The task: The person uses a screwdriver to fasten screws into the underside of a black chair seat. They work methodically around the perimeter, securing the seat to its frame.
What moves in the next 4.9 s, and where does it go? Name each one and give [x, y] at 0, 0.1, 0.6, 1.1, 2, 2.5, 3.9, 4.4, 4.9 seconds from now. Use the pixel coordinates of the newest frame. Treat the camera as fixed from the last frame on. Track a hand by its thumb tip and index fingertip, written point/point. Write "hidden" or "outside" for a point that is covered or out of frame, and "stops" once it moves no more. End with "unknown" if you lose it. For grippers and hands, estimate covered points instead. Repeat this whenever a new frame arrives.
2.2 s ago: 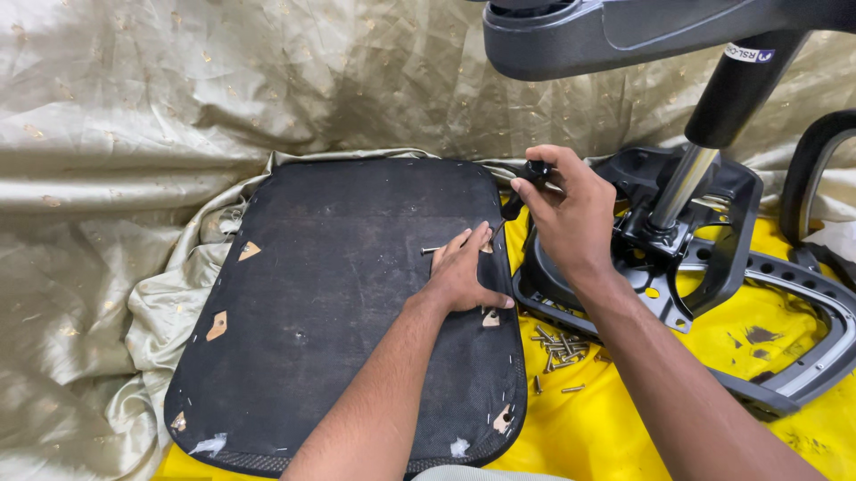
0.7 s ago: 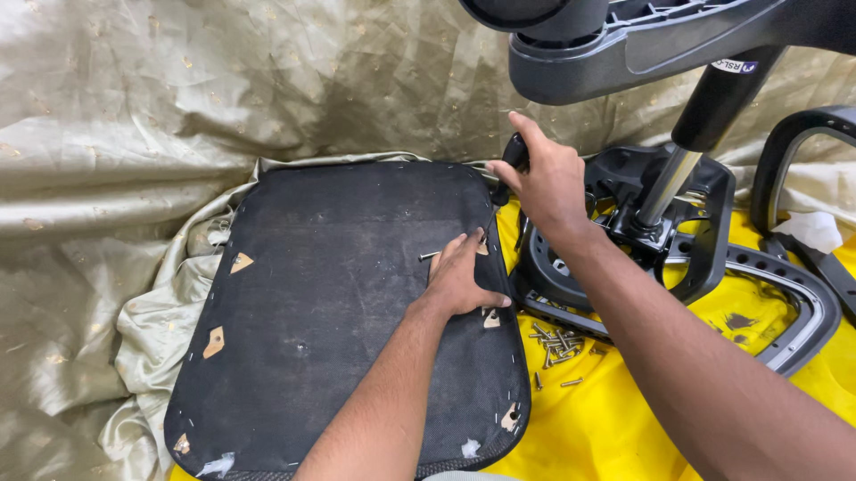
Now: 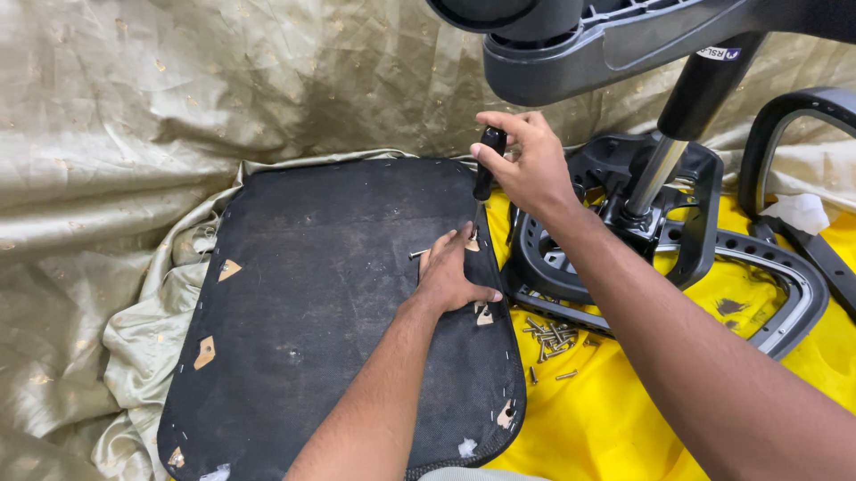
left hand: [495, 301]/[462, 225] [495, 279]/[465, 221] [475, 233]/[470, 227] [480, 235]/[466, 234] [473, 238]/[464, 234] [474, 234]/[471, 231] [483, 237]/[468, 231] [479, 240]/[465, 246] [479, 237]/[470, 237]
right hand: [479, 154]/[486, 119] [480, 153]/[488, 121] [457, 149]/[455, 118] [472, 152]/[465, 118] [462, 169]/[467, 152] [457, 173]/[467, 146] [469, 163]/[462, 154] [467, 173]/[457, 158] [476, 170]/[462, 138]

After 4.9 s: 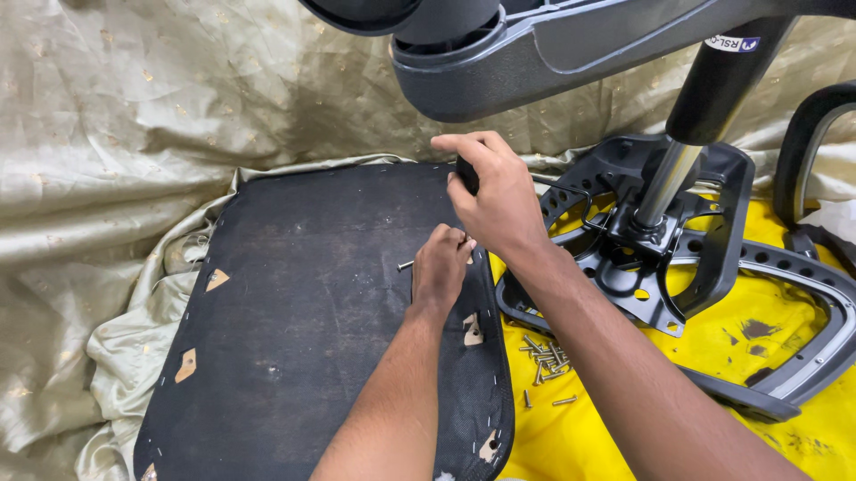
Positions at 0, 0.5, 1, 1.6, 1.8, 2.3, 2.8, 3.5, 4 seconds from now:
left hand: [472, 242]/[464, 242] [474, 248]/[459, 244] [474, 237]/[459, 241] [472, 234]/[468, 226] [474, 236]/[465, 229] [474, 223]/[463, 185] [487, 226]/[472, 211] [474, 244]/[466, 236] [473, 251]/[468, 244]
right hand: [456, 176]/[439, 142] [454, 176]/[445, 138] [451, 184]/[432, 156] [454, 183]/[432, 150] [455, 177]/[435, 128] [453, 161]/[442, 139] [451, 168]/[445, 136] [447, 140]/[449, 132] [444, 159]/[450, 131]

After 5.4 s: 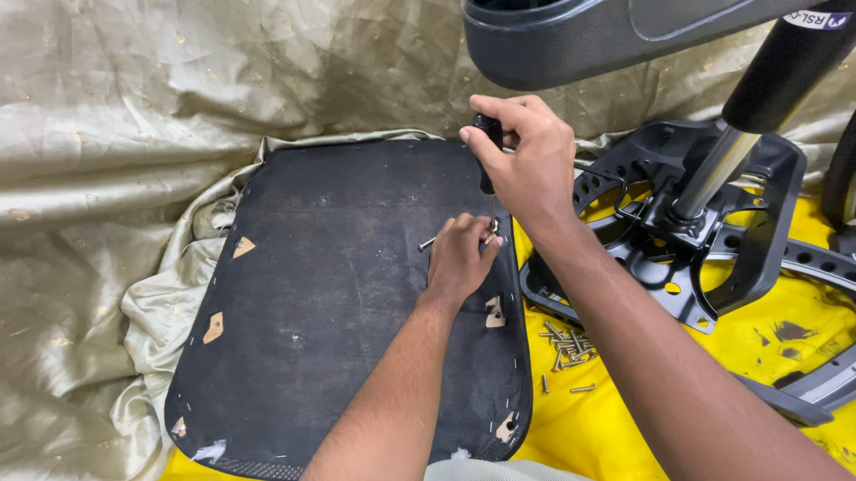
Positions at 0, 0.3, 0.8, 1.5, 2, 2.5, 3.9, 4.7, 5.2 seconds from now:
black-handled screwdriver: [488, 168] [495, 169] [496, 167] [501, 169] [486, 154] [497, 145] [490, 166] [491, 163] [481, 164]
right hand: [470, 134]/[478, 103] [476, 136]/[487, 109] [483, 140]/[489, 102] [484, 131]/[485, 111] [468, 134]/[454, 118] [476, 125]/[485, 107] [464, 149]/[476, 104] [467, 133]/[472, 95] [454, 155]/[454, 121]

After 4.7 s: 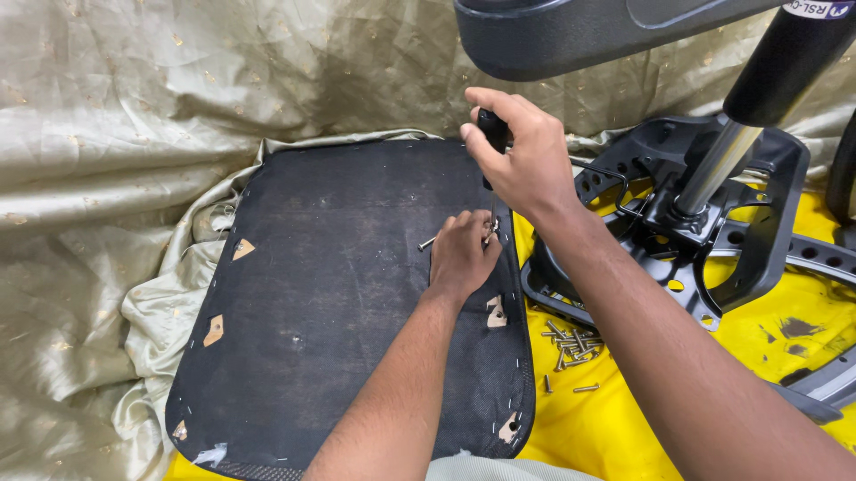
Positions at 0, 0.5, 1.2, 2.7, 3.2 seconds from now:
left hand: [492, 239]/[488, 220] [500, 226]/[493, 232] [499, 236]/[500, 233] [498, 231]/[502, 227] [495, 226]/[498, 226]
right hand: [467, 131]/[471, 92] [454, 153]/[453, 118] [487, 137]/[480, 92] [464, 140]/[449, 96] [455, 128]/[456, 67]

